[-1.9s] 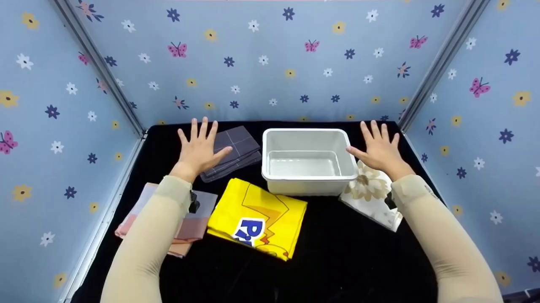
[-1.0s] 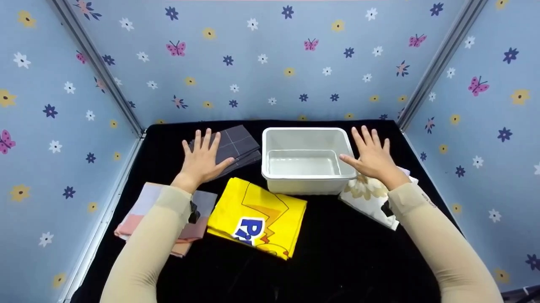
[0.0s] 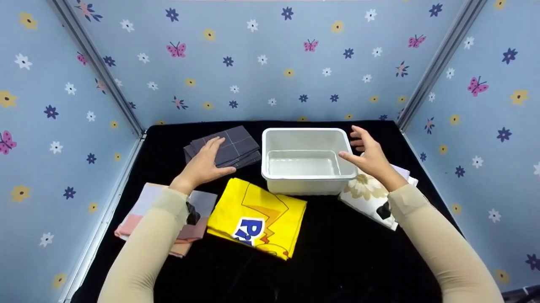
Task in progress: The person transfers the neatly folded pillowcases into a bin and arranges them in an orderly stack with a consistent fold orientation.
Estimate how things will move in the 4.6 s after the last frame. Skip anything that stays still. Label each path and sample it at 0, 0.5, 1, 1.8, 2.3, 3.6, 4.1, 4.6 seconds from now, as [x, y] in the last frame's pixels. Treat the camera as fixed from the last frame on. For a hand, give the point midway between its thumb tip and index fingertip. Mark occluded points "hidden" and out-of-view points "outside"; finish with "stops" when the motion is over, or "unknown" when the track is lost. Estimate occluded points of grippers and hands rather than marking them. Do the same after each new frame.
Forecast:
left hand: [224, 150] [226, 156] [228, 162] unknown
right hand: [339, 136] [332, 143] [321, 152] [307, 169] [301, 182] [293, 205] stops

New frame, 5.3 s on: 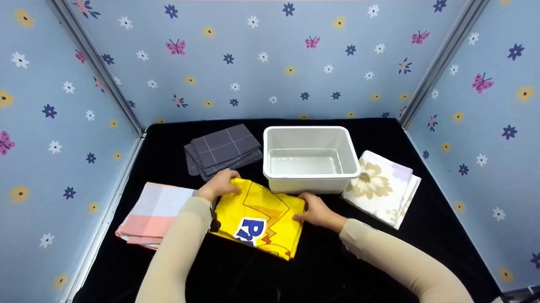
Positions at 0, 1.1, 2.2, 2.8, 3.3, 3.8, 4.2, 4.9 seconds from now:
yellow cartoon pillowcase: [259, 217] [257, 218] [257, 213] [258, 212] [261, 206] [267, 198] [273, 191] [281, 181]
left hand: [235, 183] [230, 182] [224, 177] [222, 178] [221, 174] [224, 168] [228, 164] [232, 161]
right hand: [289, 204] [289, 209] [290, 205] [290, 204] [292, 196] [299, 183] [306, 169] [311, 153]

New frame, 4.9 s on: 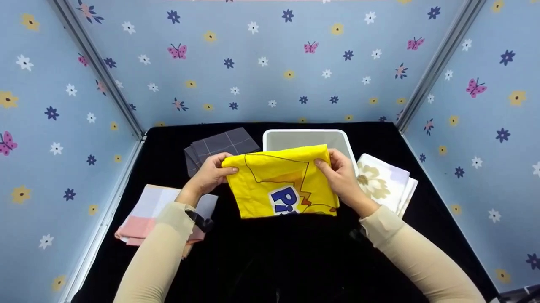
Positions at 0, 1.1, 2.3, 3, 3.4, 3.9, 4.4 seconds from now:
yellow cartoon pillowcase: [281, 182] [285, 170] [285, 158] [288, 159] [285, 159] [287, 157] [294, 152]
left hand: [232, 163] [236, 164] [239, 155] [245, 141] [249, 137] stops
right hand: [310, 155] [296, 136] [316, 121] [321, 130] [313, 148] [317, 145] [322, 140]

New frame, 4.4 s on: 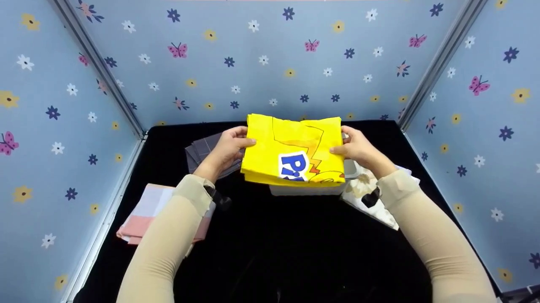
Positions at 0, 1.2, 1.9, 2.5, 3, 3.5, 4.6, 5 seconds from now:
yellow cartoon pillowcase: [294, 151] [310, 139] [309, 147] [311, 151] [310, 152] [311, 153] [312, 158] [311, 161]
left hand: [251, 133] [265, 127] [265, 135] [267, 137] stops
right hand: [323, 138] [340, 123] [339, 130] [339, 136] [339, 137] [339, 139] stops

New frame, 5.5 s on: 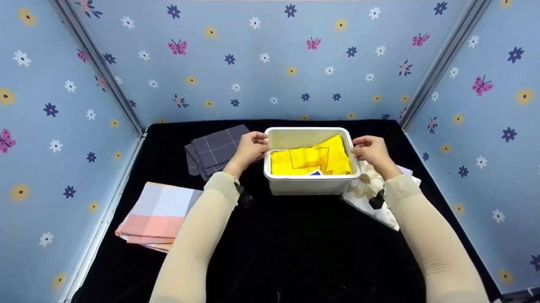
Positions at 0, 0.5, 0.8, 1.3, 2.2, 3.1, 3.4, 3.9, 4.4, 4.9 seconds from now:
right hand: [345, 143] [348, 145] [352, 146] [359, 151] [374, 166] [390, 175] [396, 176] [403, 178] [402, 179] [398, 178]

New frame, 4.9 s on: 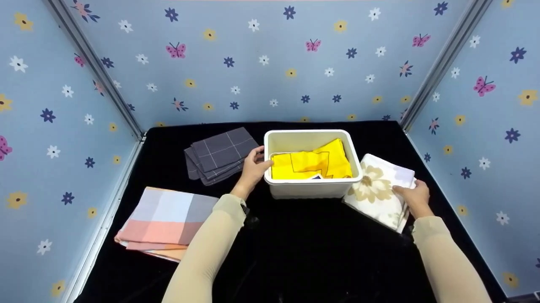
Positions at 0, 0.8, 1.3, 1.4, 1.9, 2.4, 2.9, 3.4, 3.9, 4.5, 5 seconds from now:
white floral pillowcase: [381, 192] [380, 190] [380, 190] [380, 190] [380, 191] [380, 191] [380, 190] [381, 189] [379, 183] [383, 176] [387, 169]
right hand: [400, 180] [393, 180] [392, 178] [393, 178] [394, 177] [399, 177] [397, 180] [396, 173] [392, 163] [392, 155] [395, 147]

